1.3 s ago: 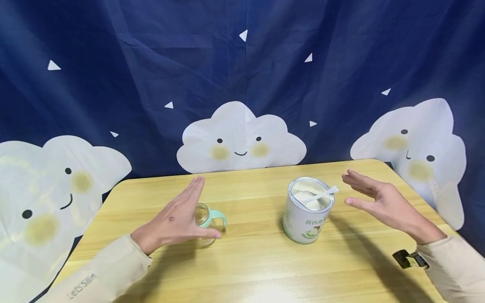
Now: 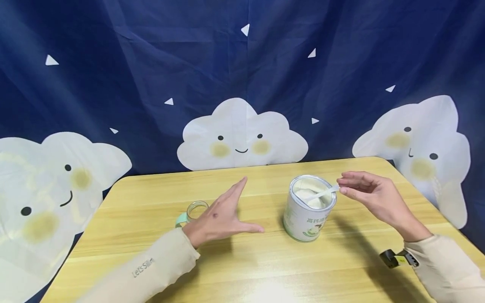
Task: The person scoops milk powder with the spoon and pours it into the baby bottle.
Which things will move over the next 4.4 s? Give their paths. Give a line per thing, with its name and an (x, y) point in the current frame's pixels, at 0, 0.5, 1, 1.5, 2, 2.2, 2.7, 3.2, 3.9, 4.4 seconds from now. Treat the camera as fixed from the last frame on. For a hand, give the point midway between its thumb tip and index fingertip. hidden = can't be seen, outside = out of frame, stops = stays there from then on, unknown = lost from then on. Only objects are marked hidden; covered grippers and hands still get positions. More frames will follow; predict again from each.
left hand: (255, 200) (275, 202) (290, 202) (309, 203) stops
right hand: (341, 184) (339, 186) (336, 188) (335, 189) (336, 188) (334, 189) (331, 198) (325, 196) (345, 188) (344, 182)

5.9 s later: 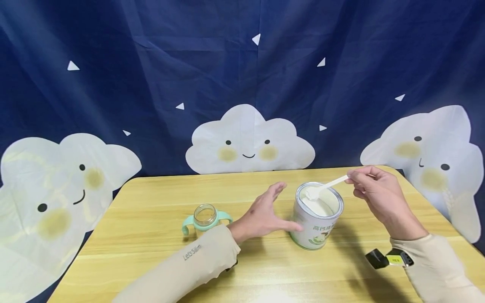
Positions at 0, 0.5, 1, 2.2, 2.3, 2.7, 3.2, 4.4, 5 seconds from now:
white plastic measuring spoon: (328, 185) (315, 180) (305, 180) (276, 182) (273, 183) (262, 184) (249, 187) (222, 197) (220, 201)
left hand: (293, 203) (282, 200) (264, 195) (222, 197) (221, 198) (215, 203) (209, 210) (210, 221) (210, 220)
right hand: (349, 174) (334, 169) (325, 169) (295, 172) (293, 172) (281, 174) (268, 176) (239, 186) (234, 189)

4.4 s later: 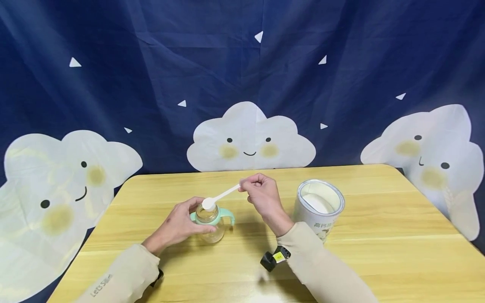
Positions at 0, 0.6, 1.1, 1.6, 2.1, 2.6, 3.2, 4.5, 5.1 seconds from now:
white plastic measuring spoon: (224, 194) (221, 198) (221, 202) (220, 203) (220, 204) (219, 206) (221, 202) (246, 187) (267, 180)
left hand: (212, 218) (211, 217) (212, 217) (211, 218) (211, 218) (211, 218) (211, 218) (215, 205) (223, 201)
right hand: (241, 184) (235, 187) (234, 191) (234, 197) (235, 199) (236, 199) (238, 195) (266, 175) (288, 169)

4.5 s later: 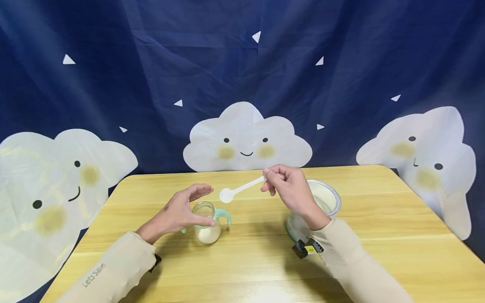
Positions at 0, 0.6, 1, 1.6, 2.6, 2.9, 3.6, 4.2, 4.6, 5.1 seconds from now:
white plastic measuring spoon: (243, 187) (264, 181) (280, 178) (300, 179) (320, 180) (325, 183) (330, 189) (332, 194) (329, 195) (317, 194)
left hand: (212, 205) (220, 201) (230, 201) (244, 200) (270, 200) (277, 200) (294, 202) (309, 202) (312, 204) (312, 205)
right hand: (263, 175) (285, 170) (302, 168) (323, 170) (343, 172) (347, 172) (351, 179) (349, 185) (341, 186) (322, 188)

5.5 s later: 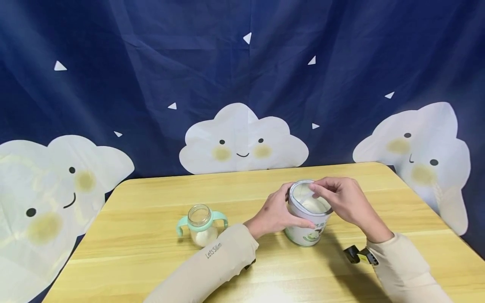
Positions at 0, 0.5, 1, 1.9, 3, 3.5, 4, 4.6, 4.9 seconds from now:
white plastic measuring spoon: (312, 194) (318, 194) (326, 191) (327, 189) (325, 183) (318, 181) (309, 180) (301, 179) (297, 178)
left hand: (308, 204) (308, 205) (307, 204) (308, 204) (282, 195) (271, 194) (259, 191) (247, 192) (240, 191)
right hand: (311, 189) (328, 183) (344, 183) (345, 183) (343, 176) (335, 173) (328, 171) (319, 169) (315, 169)

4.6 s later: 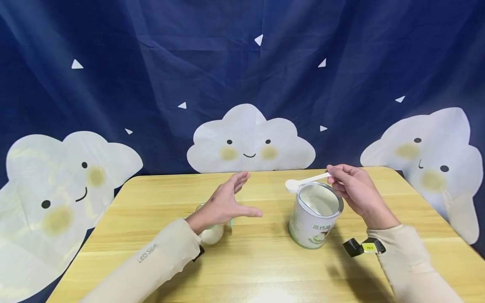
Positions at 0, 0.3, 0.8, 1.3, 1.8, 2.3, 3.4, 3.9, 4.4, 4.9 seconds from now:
white plastic measuring spoon: (308, 180) (304, 180) (294, 179) (281, 179) (271, 179) (262, 179) (237, 188) (228, 190) (222, 192) (221, 197)
left hand: (254, 191) (247, 190) (236, 191) (224, 192) (214, 195) (208, 199) (206, 216) (209, 220) stops
right hand: (327, 171) (322, 171) (313, 170) (299, 169) (290, 170) (281, 170) (254, 178) (246, 182) (240, 184) (235, 190)

